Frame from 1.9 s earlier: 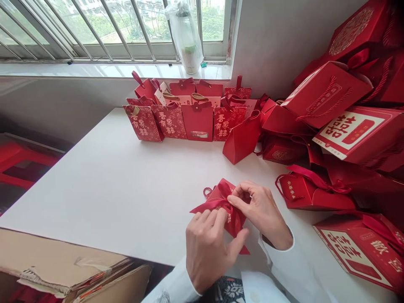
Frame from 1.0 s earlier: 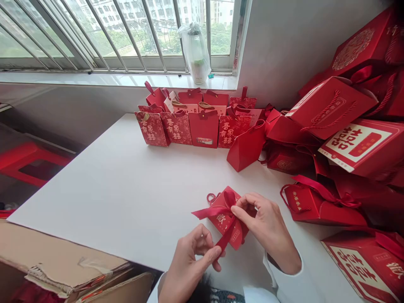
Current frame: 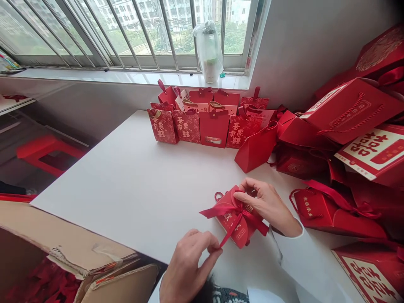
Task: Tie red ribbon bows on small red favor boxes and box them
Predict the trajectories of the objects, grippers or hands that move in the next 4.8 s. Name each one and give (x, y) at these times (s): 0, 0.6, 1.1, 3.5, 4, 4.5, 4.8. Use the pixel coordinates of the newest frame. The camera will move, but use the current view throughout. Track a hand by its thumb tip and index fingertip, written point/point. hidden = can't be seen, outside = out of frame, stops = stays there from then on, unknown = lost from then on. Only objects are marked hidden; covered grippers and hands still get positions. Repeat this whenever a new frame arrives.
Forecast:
small red favor box with gold characters and ribbon bow: (239, 216) (241, 217) (248, 216) hidden hidden hidden hidden
left hand: (217, 248)/(218, 255) (219, 207)/(215, 208) (240, 186)/(238, 195) unknown
right hand: (236, 193)/(243, 200) (264, 204)/(266, 213) (261, 219)/(269, 220) unknown

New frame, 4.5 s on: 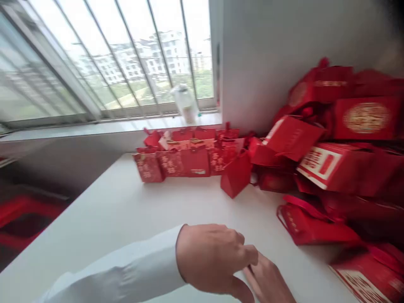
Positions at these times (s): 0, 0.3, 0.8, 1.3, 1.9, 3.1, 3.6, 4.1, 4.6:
small red favor box with gold characters and ribbon bow: (372, 276) (372, 276) outside (239, 252) (229, 245) stops
left hand: outside/(254, 272) (354, 297)/(379, 297) outside (240, 277)/(245, 223) (206, 239)/(202, 226) (207, 241)/(209, 242) (210, 244)/(212, 244) (211, 233)/(216, 234) (209, 251)/(211, 253)
right hand: (247, 261)/(241, 265) (290, 299)/(280, 290) outside unknown

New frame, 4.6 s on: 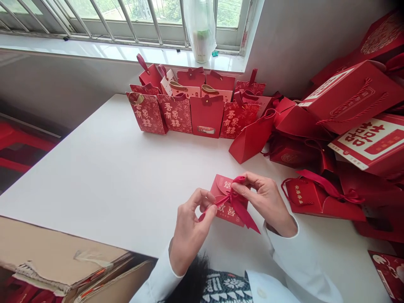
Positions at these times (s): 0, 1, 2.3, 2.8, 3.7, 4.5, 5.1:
left hand: (213, 206)/(215, 207) (222, 197)/(223, 198) (226, 205)/(234, 209) (224, 204)/(233, 207) (223, 205)/(232, 207) (213, 207)/(211, 203) (208, 226)/(220, 226)
right hand: (234, 183)/(234, 190) (240, 185)/(243, 197) (238, 183)/(242, 194) (243, 185)/(244, 195) (249, 189)/(245, 189) (226, 188)/(229, 189) (224, 186)/(231, 195)

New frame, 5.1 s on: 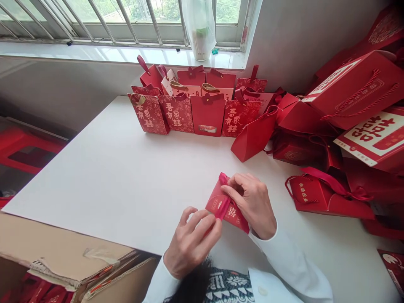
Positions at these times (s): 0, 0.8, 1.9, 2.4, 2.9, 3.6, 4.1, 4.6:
left hand: (211, 224)/(222, 224) (234, 188)/(232, 189) (222, 184)/(215, 193) (230, 177)/(224, 187) (230, 178)/(224, 187) (238, 200)/(245, 207) (234, 206)/(241, 206) (222, 192)/(227, 185)
right hand: (226, 184)/(233, 194) (247, 210)/(241, 212) (245, 197)/(246, 201) (243, 192)/(251, 204) (249, 198)/(254, 209) (247, 196)/(256, 206) (248, 195)/(252, 199) (243, 201)/(239, 203)

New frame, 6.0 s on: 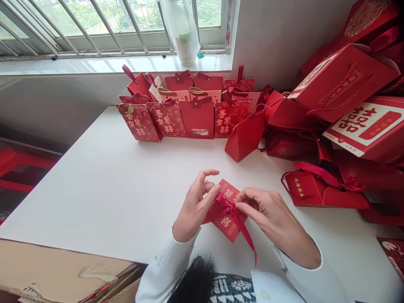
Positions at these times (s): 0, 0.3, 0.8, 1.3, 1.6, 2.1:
left hand: (222, 183)/(220, 176) (220, 181)/(218, 176) (220, 185)/(219, 177) (223, 194)/(217, 179) (223, 198)/(216, 175) (219, 197)/(220, 184)
right hand: (239, 201)/(242, 216) (239, 201)/(242, 215) (237, 201)/(238, 205) (251, 191)/(247, 185) (253, 201)/(249, 192) (252, 214)/(246, 213)

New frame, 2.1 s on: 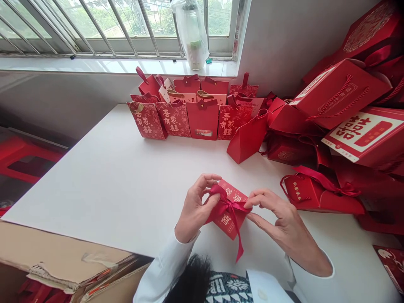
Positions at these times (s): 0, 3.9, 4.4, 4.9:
left hand: (220, 193)/(222, 181) outside (146, 194)/(144, 203) (293, 236)/(291, 227)

